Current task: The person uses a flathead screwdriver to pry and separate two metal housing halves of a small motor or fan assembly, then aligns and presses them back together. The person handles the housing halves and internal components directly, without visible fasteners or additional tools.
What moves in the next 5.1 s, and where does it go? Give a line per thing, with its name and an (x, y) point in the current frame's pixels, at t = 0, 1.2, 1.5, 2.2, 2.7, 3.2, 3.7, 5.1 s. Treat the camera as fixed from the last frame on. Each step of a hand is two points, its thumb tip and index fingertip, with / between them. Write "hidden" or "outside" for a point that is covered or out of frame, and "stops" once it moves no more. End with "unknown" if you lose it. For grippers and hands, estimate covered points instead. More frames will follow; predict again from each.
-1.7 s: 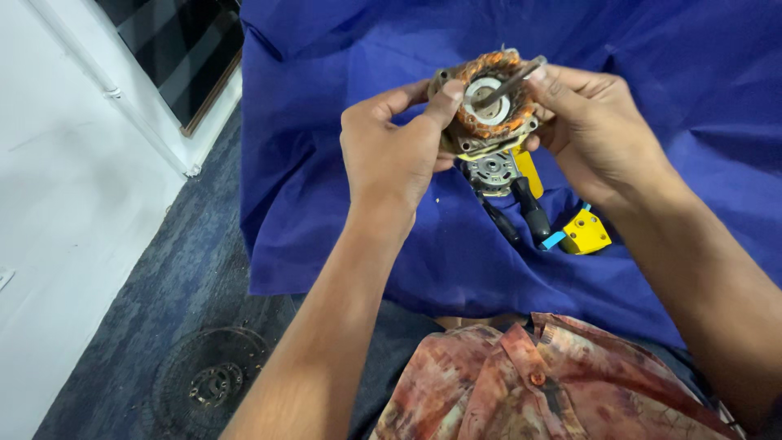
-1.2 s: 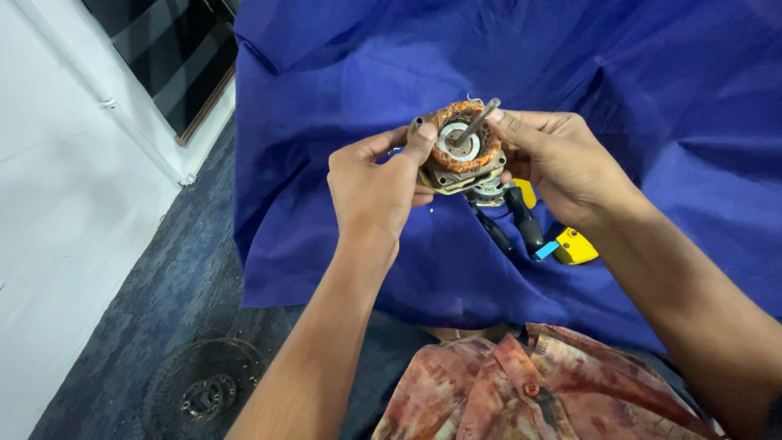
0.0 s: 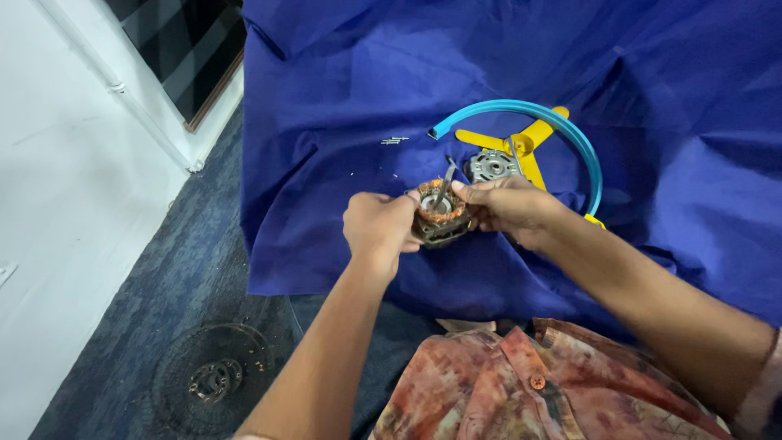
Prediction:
motor housing half with copper windings and shaft: (441, 214) (433, 199) (433, 195) (432, 192) (429, 192) (430, 193) (429, 191) (428, 199)
silver slotted motor housing cover: (492, 169) (492, 169) (492, 169) (492, 169) (492, 169) (481, 185) (490, 183) (411, 198)
left hand: (414, 190)/(409, 212) (410, 180)/(408, 195) (410, 176)/(408, 191) (413, 175)/(404, 188) (408, 175)/(397, 188) (409, 176)/(399, 186) (407, 176)/(403, 184) (403, 179)/(400, 186)
right hand: (456, 185)/(461, 204) (446, 176)/(452, 195) (446, 168)/(453, 188) (445, 173)/(455, 194) (506, 150)/(499, 129) (492, 204)/(485, 150) (496, 192)/(491, 138) (448, 194)/(434, 118)

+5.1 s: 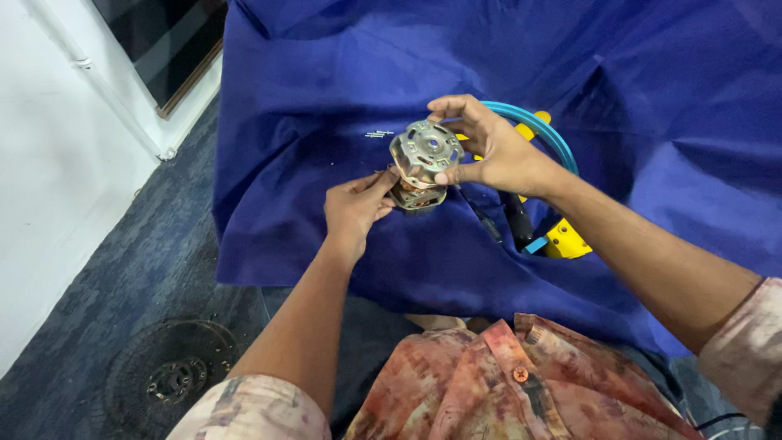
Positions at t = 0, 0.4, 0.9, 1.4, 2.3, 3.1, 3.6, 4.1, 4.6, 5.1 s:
silver slotted motor housing cover: (426, 152) (430, 151) (425, 153) (424, 157) (423, 173) stops
left hand: (394, 171)/(390, 178) (394, 171)/(390, 180) (394, 173)/(389, 178) (395, 175)/(388, 179) (406, 194)/(379, 157) (411, 210)/(384, 160) (407, 206)/(388, 161) (411, 212)/(390, 164) (414, 211)/(388, 165) (417, 214)/(391, 165)
right hand: (440, 185)/(429, 108) (445, 181)/(429, 104) (438, 186)/(422, 110) (438, 187)/(422, 114) (436, 201)/(425, 130) (429, 204)/(425, 136) (431, 212)/(438, 130) (438, 211)/(428, 144) (437, 209)/(425, 144) (439, 212)/(432, 145)

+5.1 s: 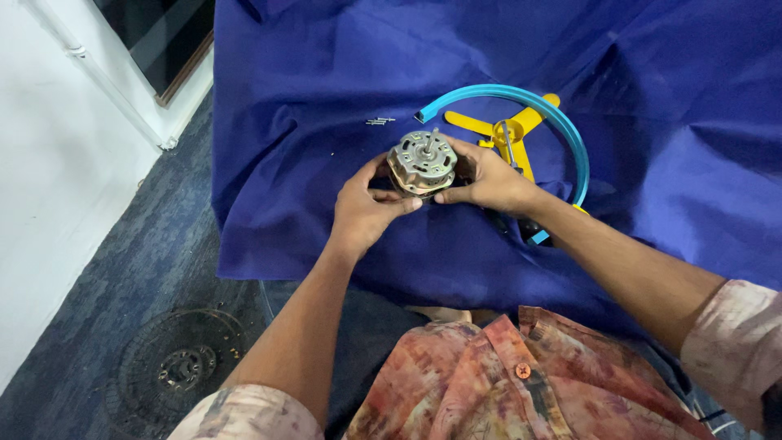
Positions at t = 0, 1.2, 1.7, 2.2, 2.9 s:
left hand: (417, 204)/(391, 155) (410, 199)/(392, 154) (412, 200)/(393, 152) (372, 166)/(360, 147) (376, 130)/(376, 113)
right hand: (440, 202)/(432, 134) (431, 197)/(431, 143) (431, 197)/(436, 132) (457, 170)/(455, 115) (498, 139)/(492, 126)

